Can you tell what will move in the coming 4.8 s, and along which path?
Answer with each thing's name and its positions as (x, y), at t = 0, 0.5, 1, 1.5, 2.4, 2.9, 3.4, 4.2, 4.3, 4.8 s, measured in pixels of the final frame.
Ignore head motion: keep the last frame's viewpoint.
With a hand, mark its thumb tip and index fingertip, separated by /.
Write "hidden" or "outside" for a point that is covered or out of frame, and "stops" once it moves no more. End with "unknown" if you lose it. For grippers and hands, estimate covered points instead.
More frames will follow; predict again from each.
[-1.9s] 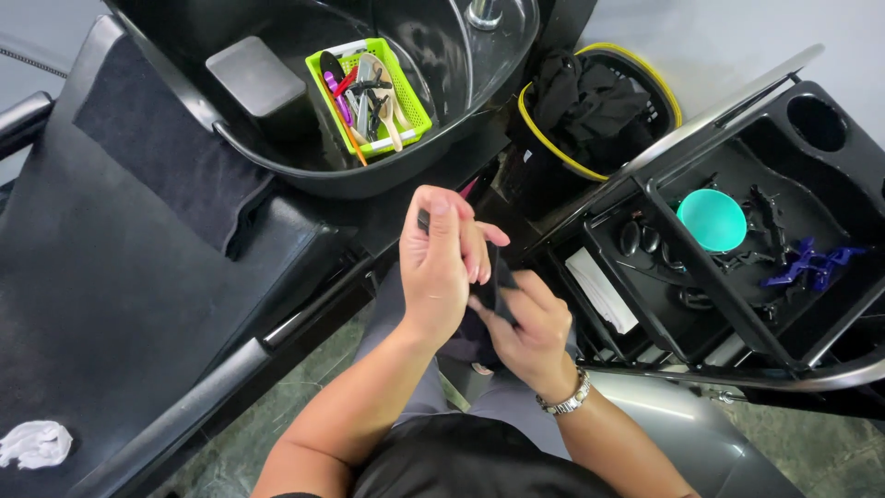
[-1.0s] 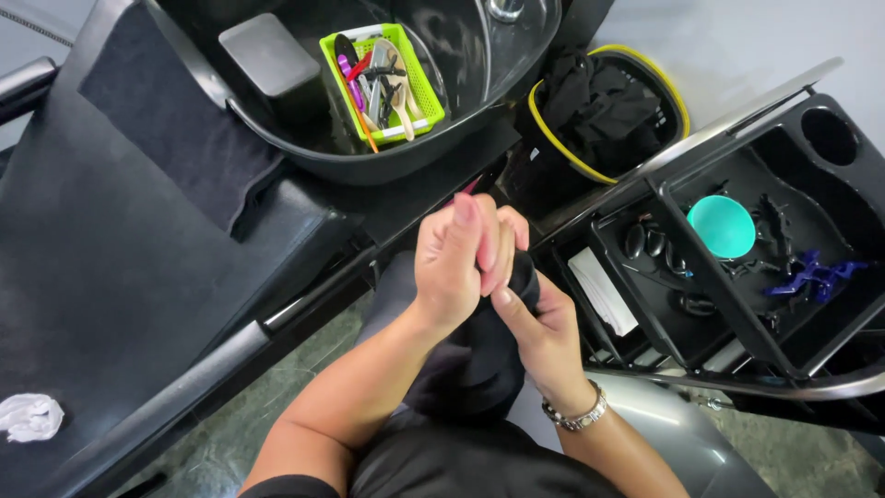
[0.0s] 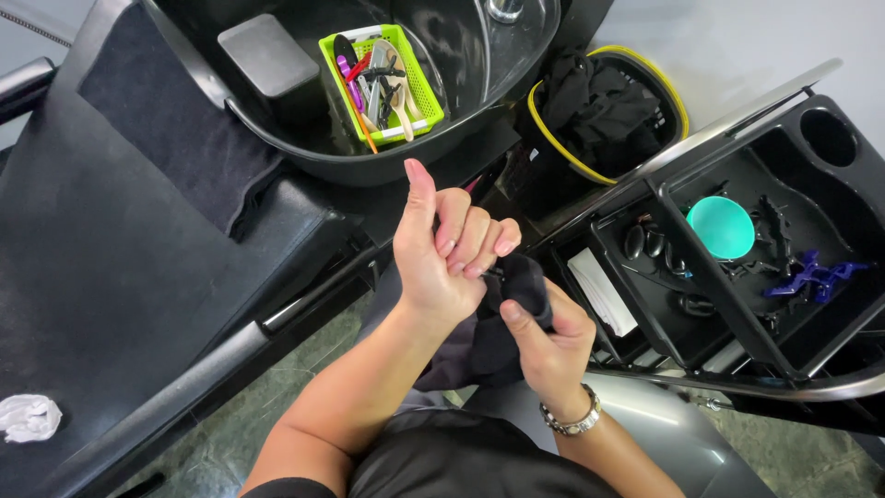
black towel: (491, 325) (509, 318) (531, 303) (549, 281) (571, 297) (517, 285) (544, 287) (496, 291) (489, 290) (499, 296)
black hair clip: (494, 273) (488, 206) (543, 221) (553, 229) (570, 254) (515, 232) (492, 216) (516, 228) (510, 224) (500, 226)
left hand: (403, 166)/(438, 253) (486, 213)/(509, 212) (522, 240)/(544, 211) (534, 256)/(548, 218) (567, 267)/(557, 246) (478, 206)/(473, 226) (430, 193)/(457, 233) (482, 207)/(484, 258) (473, 201)/(478, 248) (453, 203)/(465, 247)
right hand: (509, 303)/(516, 327) (522, 274)/(527, 295) (551, 246)/(530, 233) (574, 245)/(551, 233) (608, 212)/(598, 225) (567, 229)/(570, 227) (607, 240)/(587, 269) (494, 245)/(498, 249) (494, 249)/(509, 248) (507, 260)/(496, 232)

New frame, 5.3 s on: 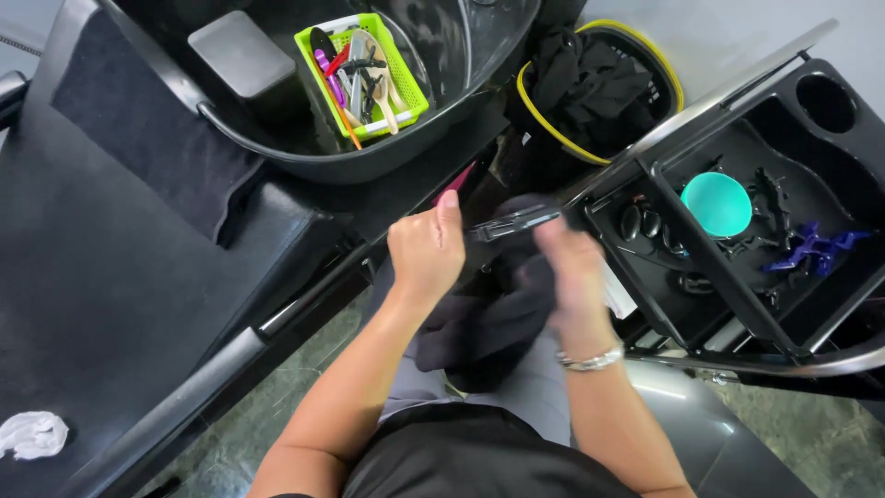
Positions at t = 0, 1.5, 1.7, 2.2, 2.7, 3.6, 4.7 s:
black towel: (495, 304) (546, 289) (521, 289) (508, 320) (502, 336) (519, 313) (482, 352)
black hair clip: (509, 223) (511, 253) (494, 272) (499, 247) (522, 243) (501, 272) (477, 208)
left hand: (451, 201)/(448, 241) (503, 270)/(513, 226) (501, 293)/(508, 234) (490, 271)/(501, 225) (495, 248)/(521, 210) (489, 280)/(510, 282) (492, 216)/(495, 209)
right hand: (539, 223)/(537, 249) (573, 261)/(570, 252) (518, 266)/(518, 252) (506, 296)/(495, 266) (535, 268)/(540, 259) (538, 280)/(542, 268) (480, 260)/(479, 240)

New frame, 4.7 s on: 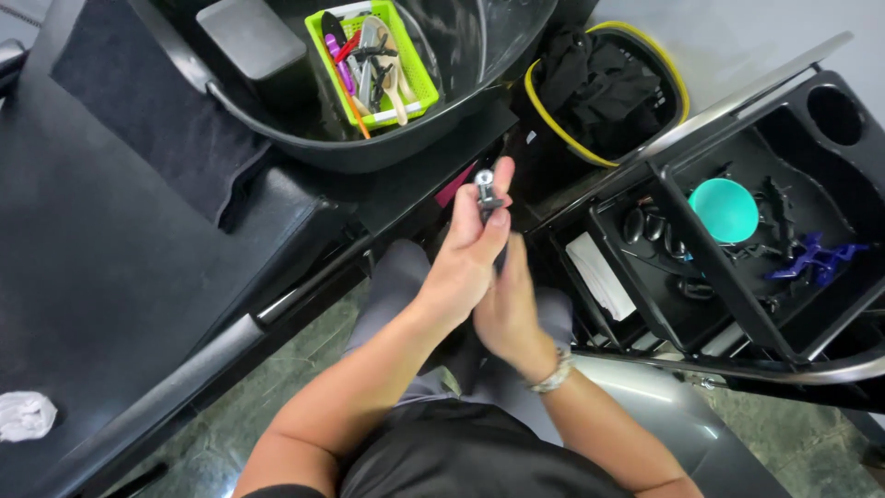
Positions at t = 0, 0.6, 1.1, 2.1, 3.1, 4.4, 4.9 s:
black towel: (484, 346) (507, 286) (531, 280) (514, 302) (550, 324) (608, 397) (531, 312)
black hair clip: (488, 201) (499, 228) (530, 236) (547, 259) (577, 278) hidden hidden
left hand: (502, 209)/(506, 202) (496, 219)/(470, 245) (494, 239)/(516, 241) (508, 255)/(510, 243) (555, 294)/(533, 296) outside unknown
right hand: (487, 253)/(485, 234) (492, 259)/(511, 232) (598, 205)/(582, 202) (530, 264)/(540, 257) (586, 249)/(583, 260) (716, 312)/(701, 301) (598, 255)/(593, 264)

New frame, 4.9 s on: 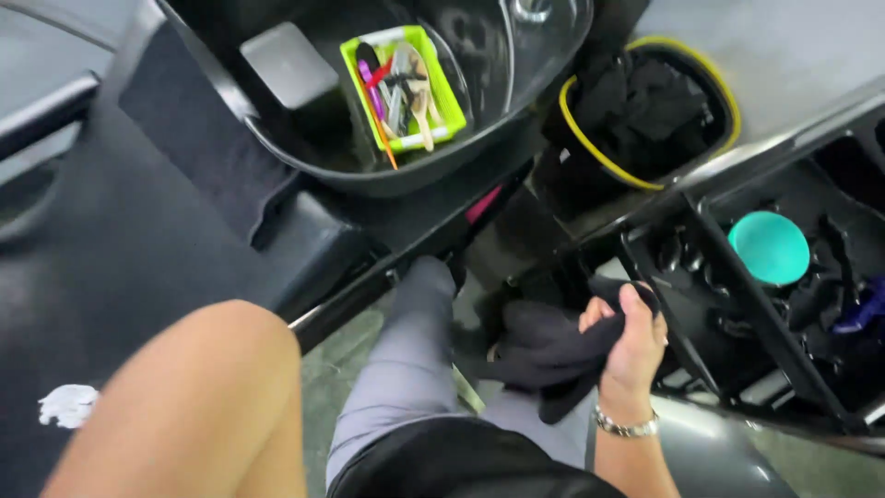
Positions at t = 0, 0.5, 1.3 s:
black towel: (553, 346) (542, 347) (561, 313)
right hand: (627, 291)/(621, 300) (614, 289)/(599, 304) (636, 286)/(627, 271)

